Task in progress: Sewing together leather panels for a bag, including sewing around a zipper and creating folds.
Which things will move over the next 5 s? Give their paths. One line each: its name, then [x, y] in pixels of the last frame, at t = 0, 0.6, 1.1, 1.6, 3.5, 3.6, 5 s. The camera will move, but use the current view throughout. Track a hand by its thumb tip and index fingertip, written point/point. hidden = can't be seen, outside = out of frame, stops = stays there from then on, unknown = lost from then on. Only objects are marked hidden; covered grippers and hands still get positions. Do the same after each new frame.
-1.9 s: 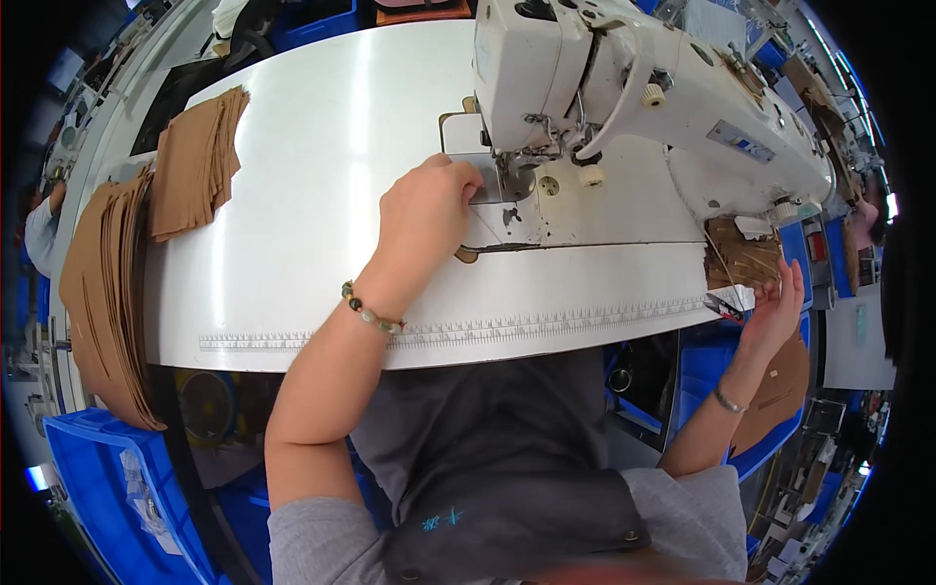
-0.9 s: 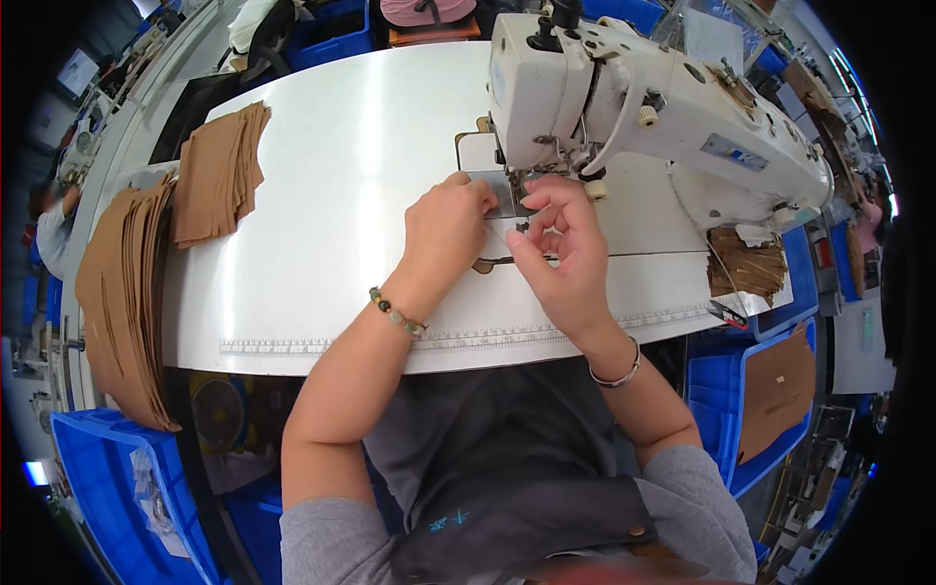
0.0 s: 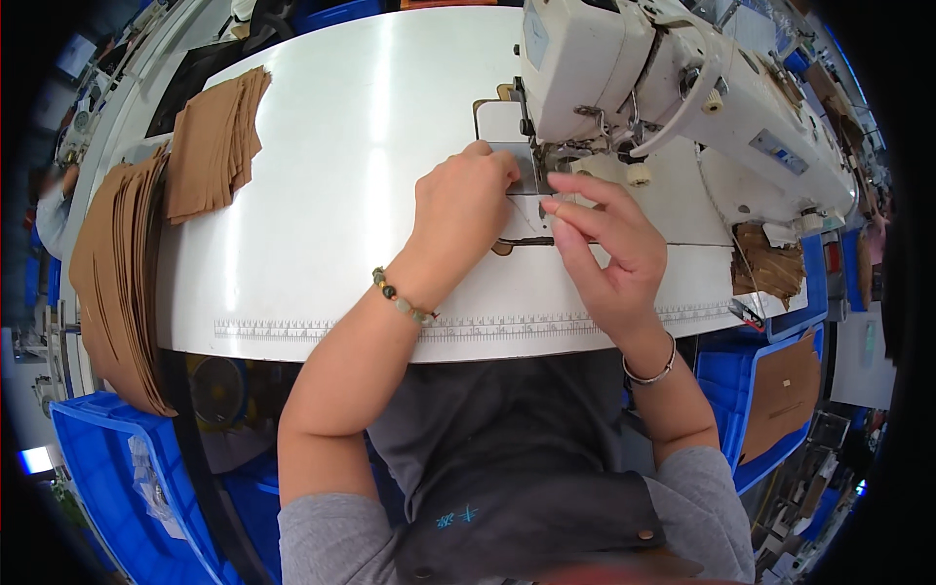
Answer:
small brown fabric piece: [202, 151] [202, 151] [202, 151] [202, 151] [461, 285] [467, 288] [565, 280]
thin sewing thread: [522, 214] [434, 167] [430, 166] hidden [465, 130] stops
left hand: [501, 179]/[503, 181] [395, 169]/[401, 164] [513, 202]/[507, 166] [500, 109]/[491, 88] [392, 257]/[410, 247] [402, 267]/[420, 258] [501, 254]/[526, 211]
right hand: [564, 227]/[559, 196] [614, 257]/[610, 247] [601, 265]/[599, 256] [603, 255]/[599, 246] [585, 269]/[584, 260] [583, 275]/[582, 265] [558, 228]/[549, 207]

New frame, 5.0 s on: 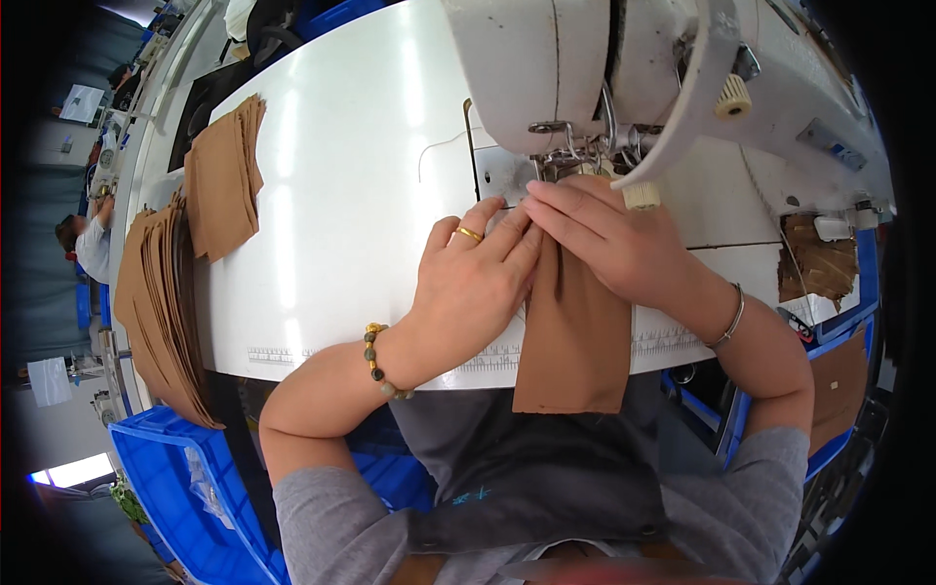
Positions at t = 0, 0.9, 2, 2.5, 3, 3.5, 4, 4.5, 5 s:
small brown fabric piece: [579, 300] [584, 287] [582, 260] [594, 272] [584, 274] [587, 276] [595, 285] stops
brown zipper with gold teeth: hidden hidden hidden hidden hidden hidden [736, 318] [576, 272] [568, 274]
left hand: [514, 267]/[536, 220] [527, 231]/[541, 185] [530, 399]/[547, 377] [544, 251]/[548, 199] [545, 288]/[542, 211] [547, 292]/[538, 208] [554, 289]/[542, 212] [544, 296]/[549, 222] [537, 299]/[542, 207]
right hand: [572, 239]/[558, 217] [586, 222]/[570, 198] [571, 393]/[558, 369] [573, 387]/[567, 377] [635, 385]/[637, 374] [841, 287]/[841, 265] [733, 345]/[733, 325] [579, 252]/[558, 225] [575, 252]/[561, 216]

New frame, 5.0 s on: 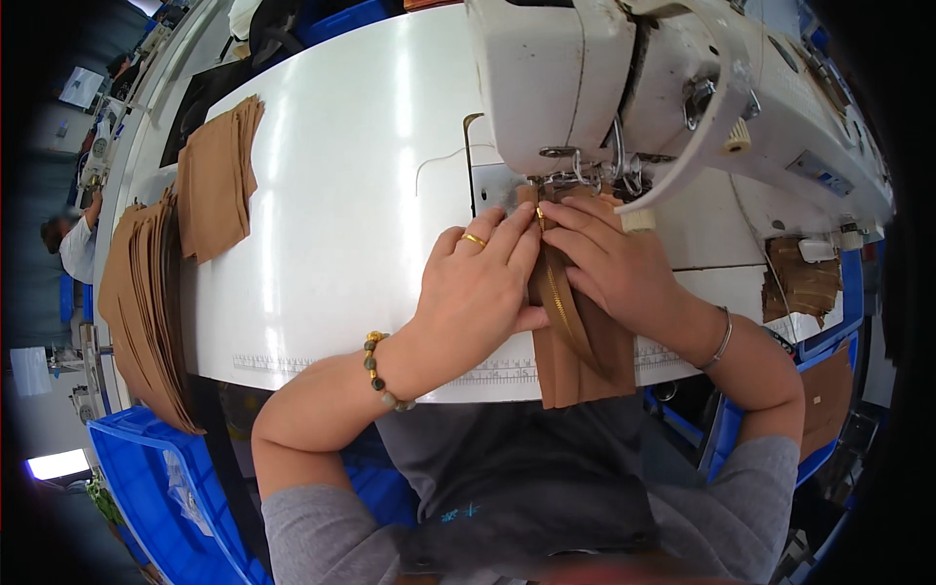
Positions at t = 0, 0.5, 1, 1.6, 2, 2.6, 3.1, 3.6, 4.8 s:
small brown fabric piece: [588, 304] [584, 306] [587, 313] [587, 315] [591, 309] [593, 283] [597, 289] [595, 288] [595, 310]
left hand: [526, 316]/[534, 226] [529, 311]/[534, 228] [530, 314]/[538, 232] [547, 309]/[547, 225] [544, 303]/[547, 219] [539, 295]/[556, 253] [536, 345]/[559, 295] [555, 344]/[561, 300] [555, 388]/[565, 356]
right hand: [565, 271]/[553, 235] [564, 280]/[554, 229] [566, 287]/[554, 233] [569, 289]/[563, 230] [574, 281]/[567, 221] [573, 371]/[571, 331] [565, 395]/[556, 380] [559, 422]/[562, 396] [558, 307]/[549, 236]

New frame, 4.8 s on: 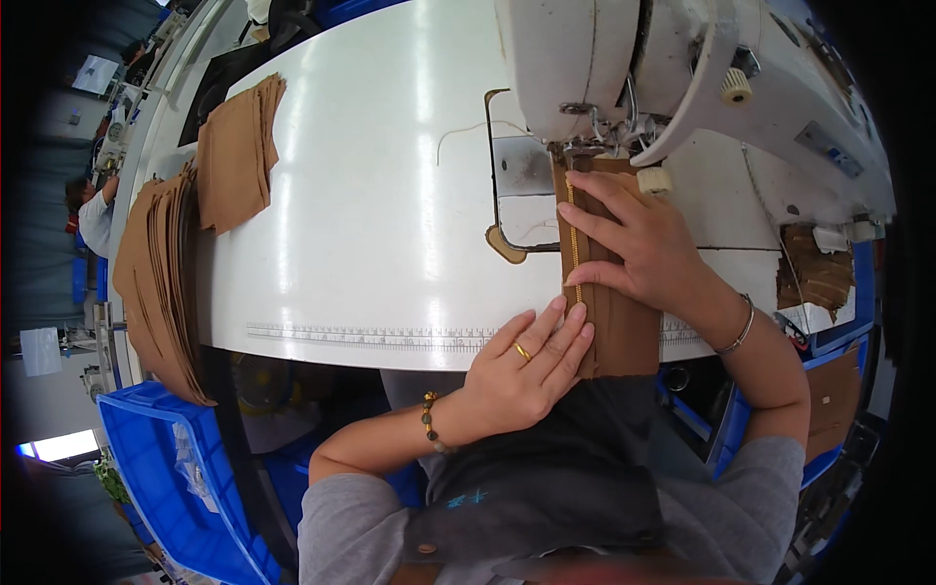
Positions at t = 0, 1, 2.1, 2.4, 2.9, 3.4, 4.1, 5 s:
small brown fabric piece: [611, 285] [604, 265] [605, 262] [606, 266] [650, 347] stops
brown zipper with gold teeth: [575, 260] [581, 251] [582, 248] [576, 259] [577, 294] [577, 329] [572, 264] [575, 265]
large brown leather panel with slot: [139, 285] [136, 289] [119, 311] [328, 341] [540, 333] [538, 323] [532, 285] [528, 279]
left hand: [570, 364]/[581, 330] [168, 309]/[161, 305] [114, 305]/[103, 294] [366, 366]/[371, 282] [552, 276]/[559, 210] [547, 252]/[556, 195] [531, 173]/[523, 140] [546, 244]/[553, 188]
right hand: [575, 281]/[567, 209] [583, 289]/[579, 197] [580, 287]/[577, 196] [576, 291]/[574, 203] [581, 259]/[576, 200] [578, 276]/[576, 209] [578, 279]/[569, 213] [585, 277]/[571, 215]

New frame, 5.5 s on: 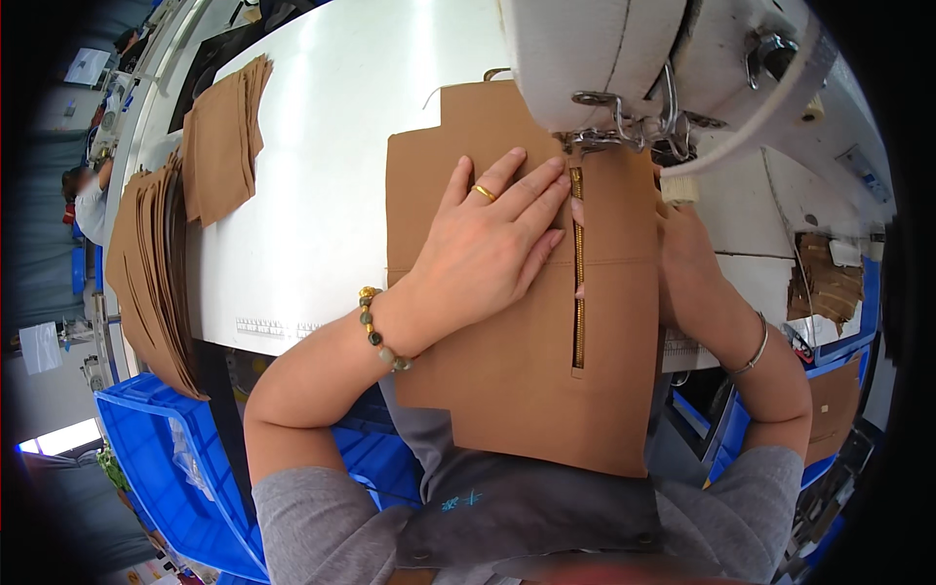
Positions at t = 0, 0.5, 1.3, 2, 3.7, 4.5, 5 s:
small brown fabric piece: [661, 348] [663, 347] [664, 330] [659, 344] [661, 263] stops
brown zipper with gold teeth: [579, 263] [580, 264] [580, 265] [580, 264] [588, 259] [591, 257] [598, 259]
left hand: [546, 233]/[562, 177] [547, 234]/[563, 178] [546, 218]/[565, 183] [562, 231]/[565, 179] [578, 239]/[566, 174] stops
right hand: [601, 264]/[577, 212] [598, 265]/[576, 209] [626, 252]/[601, 215] [588, 260]/[589, 191] unknown

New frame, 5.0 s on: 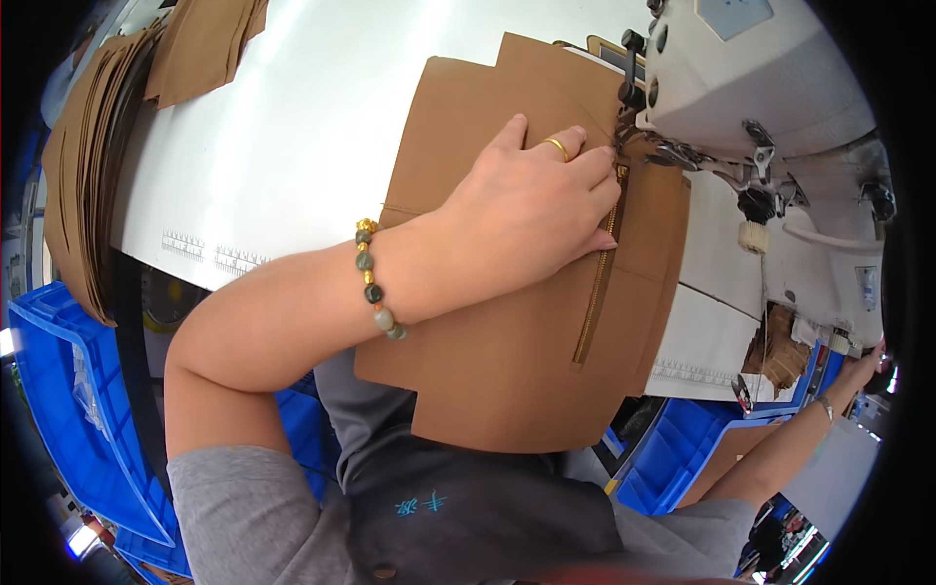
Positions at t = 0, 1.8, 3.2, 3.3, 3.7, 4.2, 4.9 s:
small brown fabric piece: [670, 285] [651, 322] [646, 355] [645, 355] [643, 356] [648, 347] [646, 339]
brown zipper with gold teeth: [604, 266] [587, 259] [588, 258] [586, 258] [586, 259] [590, 250] [587, 244]
large brown leather panel with slot: [526, 263] [535, 260] [534, 264] [533, 264] [530, 263] [534, 253] [536, 246]
left hand: [593, 239]/[598, 178] [584, 250]/[593, 166] [579, 260]/[595, 174] [575, 262]/[595, 180] [570, 260]/[594, 180] [575, 246]/[596, 165] [580, 234]/[599, 156]
right hand: [876, 342]/[874, 329] [837, 373]/[846, 351] [597, 247]/[623, 201] [596, 247]/[620, 201] [595, 245]/[617, 202] [601, 234]/[621, 197] [604, 222]/[622, 201]

